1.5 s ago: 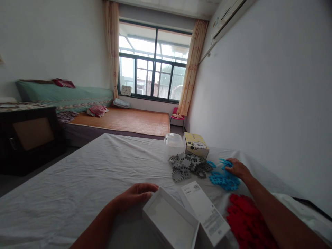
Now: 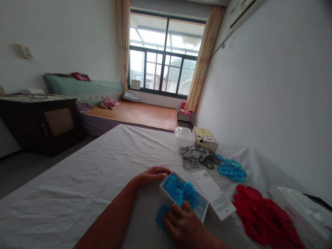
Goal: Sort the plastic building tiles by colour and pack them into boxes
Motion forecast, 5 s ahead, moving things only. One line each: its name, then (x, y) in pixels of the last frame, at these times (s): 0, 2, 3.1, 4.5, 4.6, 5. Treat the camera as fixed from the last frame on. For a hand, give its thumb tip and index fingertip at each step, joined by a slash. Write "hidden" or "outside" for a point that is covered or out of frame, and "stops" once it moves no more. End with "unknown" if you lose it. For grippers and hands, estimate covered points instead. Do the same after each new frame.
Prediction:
bunch of blue tiles: (232, 172) (227, 168) (237, 164) (178, 190) stops
right hand: (166, 224)/(167, 223) (232, 181)/(228, 161) (237, 168)/(234, 161) (219, 169)/(214, 165) (223, 175)/(220, 167) (223, 179)/(216, 167)

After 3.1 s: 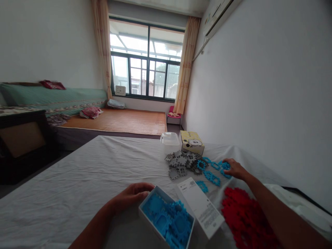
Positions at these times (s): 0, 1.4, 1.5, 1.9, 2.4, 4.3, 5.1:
bunch of blue tiles: (224, 167) (160, 213) (160, 213) (160, 213) (160, 213) hidden hidden
bunch of blue tiles: (211, 177) (208, 175) (208, 174) (209, 176) (205, 175) (162, 212) hidden
blue building tile: (202, 164) (202, 164) (202, 164) (202, 164) hidden (202, 163) (220, 167)
right hand: (225, 171)/(221, 164) (206, 176)/(201, 171) (212, 180)/(208, 172) (211, 186)/(204, 172) (206, 187)/(201, 173) (208, 164)/(207, 162) (218, 164)/(219, 162)

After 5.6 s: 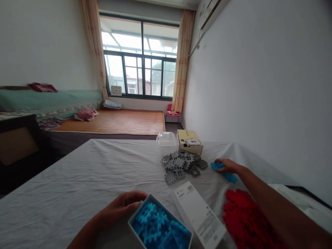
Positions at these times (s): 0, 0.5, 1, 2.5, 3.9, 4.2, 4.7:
blue building tile: (217, 166) (216, 169) (173, 200) (164, 230) hidden hidden hidden
blue building tile: (230, 177) (230, 177) (230, 177) (230, 177) hidden (225, 181) (222, 177)
left hand: (140, 204)/(149, 200) (138, 208)/(148, 201) (136, 211)/(147, 203) (135, 213)/(147, 205) (137, 210)/(148, 203) (137, 211)/(148, 203) (136, 215)/(147, 206)
right hand: (220, 171)/(215, 162) (221, 173)/(214, 164) (180, 212)/(164, 194) (169, 223)/(165, 219) (228, 181)/(223, 175) (224, 178)/(218, 172) (221, 181)/(218, 175)

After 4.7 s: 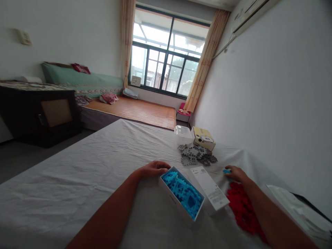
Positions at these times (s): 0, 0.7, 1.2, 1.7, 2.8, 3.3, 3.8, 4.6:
white cardboard box base: (182, 193) (182, 193) (182, 193) (179, 198) (218, 179) (266, 170) hidden hidden
white cardboard box lid: (210, 187) (210, 187) (203, 186) (183, 189) (224, 172) (271, 163) (261, 167) hidden
right hand: (227, 172)/(225, 168) (202, 182)/(202, 174) (207, 194)/(204, 174) (187, 196)/(183, 179) (236, 194)/(241, 168) (271, 167)/(286, 163) (252, 160)/(255, 157) (180, 139)/(179, 136)

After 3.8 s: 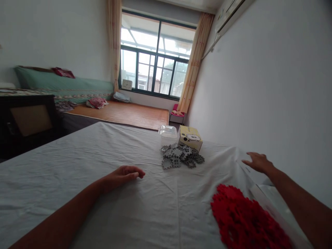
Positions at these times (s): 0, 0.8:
right hand: (242, 158)/(246, 155) (163, 141)/(162, 138)

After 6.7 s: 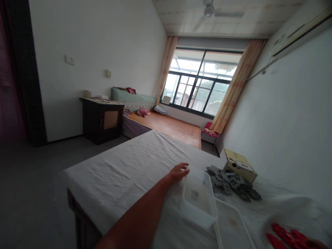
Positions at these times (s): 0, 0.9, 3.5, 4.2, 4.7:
bunch of red tiles: hidden (268, 197) (196, 190) stops
bunch of red tiles: hidden hidden outside outside (199, 178)

